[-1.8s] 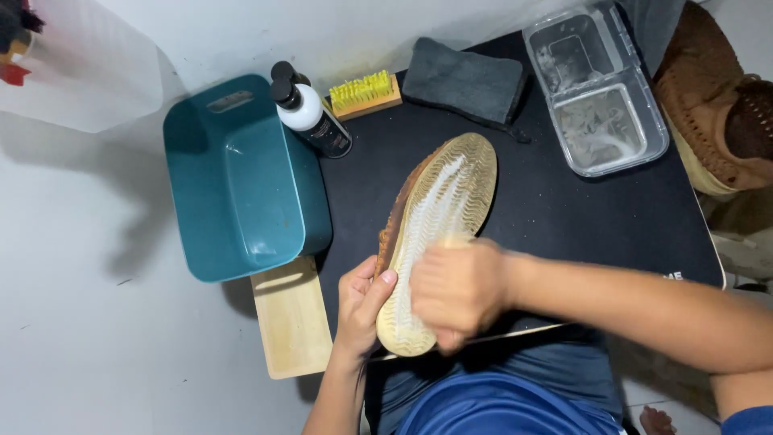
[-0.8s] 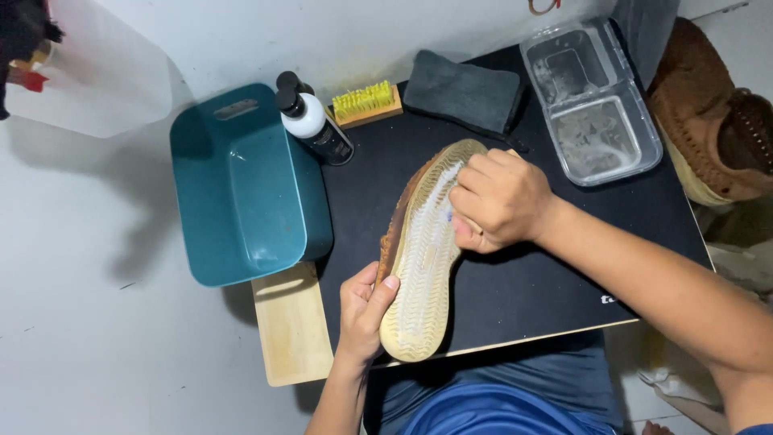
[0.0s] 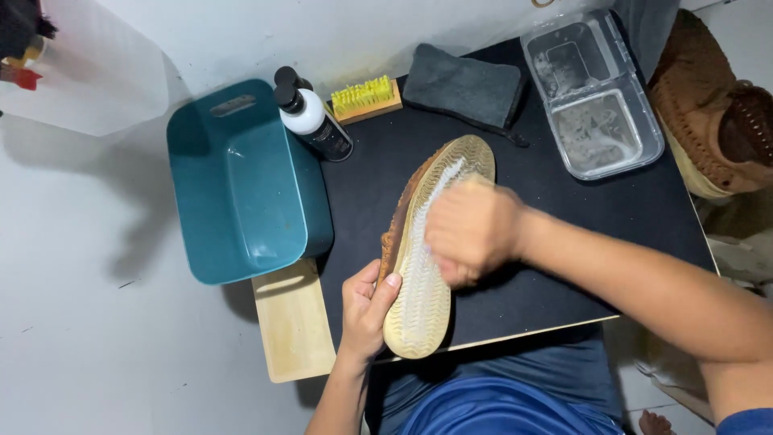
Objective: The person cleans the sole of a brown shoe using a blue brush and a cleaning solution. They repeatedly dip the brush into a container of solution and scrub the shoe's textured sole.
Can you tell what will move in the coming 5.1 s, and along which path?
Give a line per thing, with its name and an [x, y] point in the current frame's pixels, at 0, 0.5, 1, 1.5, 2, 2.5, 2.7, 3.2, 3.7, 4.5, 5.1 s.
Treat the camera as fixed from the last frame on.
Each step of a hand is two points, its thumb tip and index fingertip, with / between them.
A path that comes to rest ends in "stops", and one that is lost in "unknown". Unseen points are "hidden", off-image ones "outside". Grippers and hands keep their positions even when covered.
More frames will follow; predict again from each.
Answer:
wooden brush with blue bristles: [459, 217] [465, 192] [458, 191] [449, 205] [435, 282] [426, 338] [446, 223] [458, 211] [461, 219] [469, 246] [491, 219]
left hand: [397, 276]/[405, 282] [388, 268]/[403, 285] [389, 270]/[393, 297] [390, 270]/[394, 297] [393, 268]/[386, 299] [393, 269]/[385, 300] [393, 269]/[396, 295] [391, 269]/[389, 302] [392, 268]/[385, 302] [387, 267]/[398, 289] [389, 265]/[402, 288]
right hand: [435, 251]/[450, 245] [439, 212]/[457, 207] [432, 213]/[450, 204] [419, 238]/[441, 228] [411, 339]/[427, 314] outside/[419, 384] [419, 251]/[440, 250] [427, 239]/[448, 227] [429, 249]/[447, 237] [459, 311]/[451, 275] [459, 251]/[466, 236]

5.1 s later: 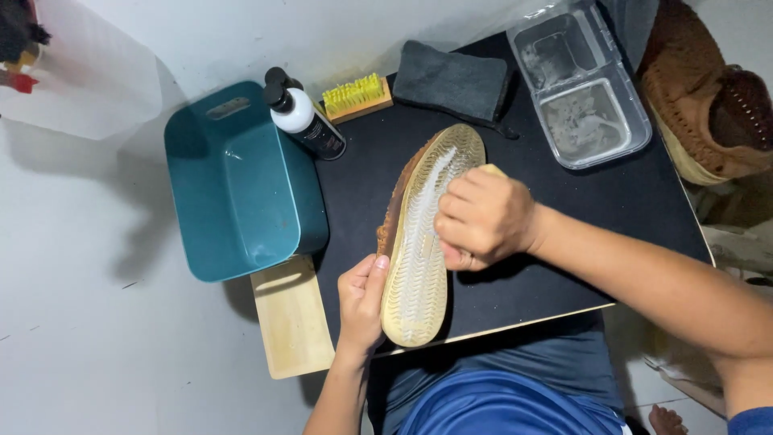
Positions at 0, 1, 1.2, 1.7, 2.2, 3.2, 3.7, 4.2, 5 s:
wooden brush with blue bristles: [473, 208] [452, 255] [436, 318] [439, 278] [437, 229] [436, 202] [441, 196] [448, 180] [421, 259]
left hand: [381, 258]/[394, 282] [383, 263]/[380, 295] [383, 262]/[379, 294] [378, 263]/[390, 287] [381, 261]/[393, 287] [381, 263]/[380, 295] [380, 265]/[393, 287] [380, 265]/[393, 288] [381, 263]/[378, 295]
right hand: [443, 240]/[451, 225] [423, 295]/[439, 281] [420, 372]/[443, 357] [443, 339]/[430, 314] [432, 286]/[427, 260] [415, 232]/[432, 224] [419, 233]/[428, 214] [421, 223]/[436, 204] [403, 324]/[422, 294]

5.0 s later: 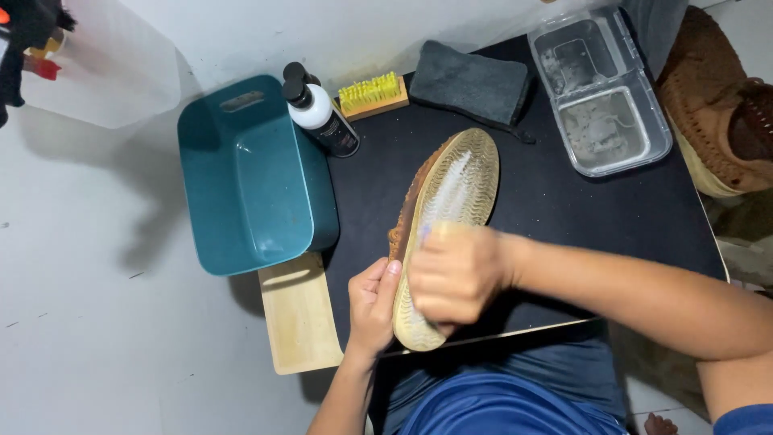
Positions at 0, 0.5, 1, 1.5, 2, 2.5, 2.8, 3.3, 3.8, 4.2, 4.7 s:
wooden brush with blue bristles: [442, 262] [447, 254] [456, 230] [459, 212] [446, 267] [441, 311] [460, 215] [453, 251] [459, 270] [472, 256] [468, 275]
right hand: [424, 328]/[441, 297] [426, 307]/[440, 284] [445, 291]/[435, 255] [431, 253]/[448, 235] [423, 336]/[438, 300] [437, 406]/[430, 355] [436, 246]/[455, 237] [432, 307]/[433, 277] [446, 331]/[440, 298] [451, 307]/[444, 282] [445, 332]/[454, 306]

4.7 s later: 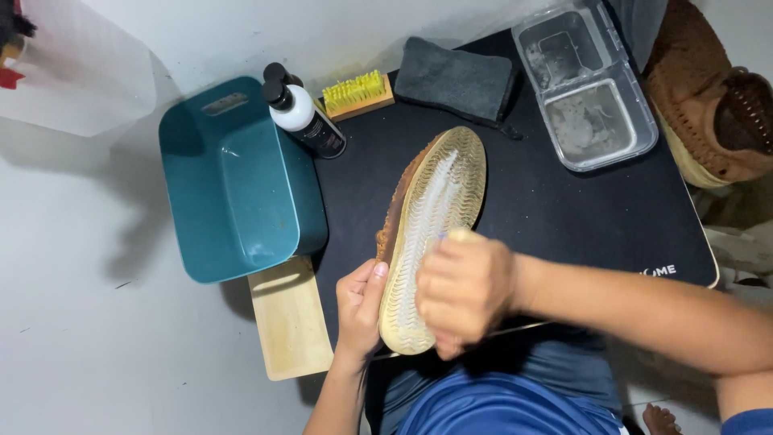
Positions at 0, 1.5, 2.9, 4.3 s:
brown shoe with tan rubber sole: [424, 234] [422, 236] [423, 239] [410, 246]
wooden brush with blue bristles: [453, 275] [437, 310] [443, 246] [619, 255]
left hand: [382, 265]/[381, 298] [376, 267]/[390, 289] [379, 270]/[391, 295] [366, 278]/[375, 309]
right hand: [430, 334]/[441, 307] [450, 381]/[431, 352] [425, 294]/[432, 271] [664, 247]/[642, 210]

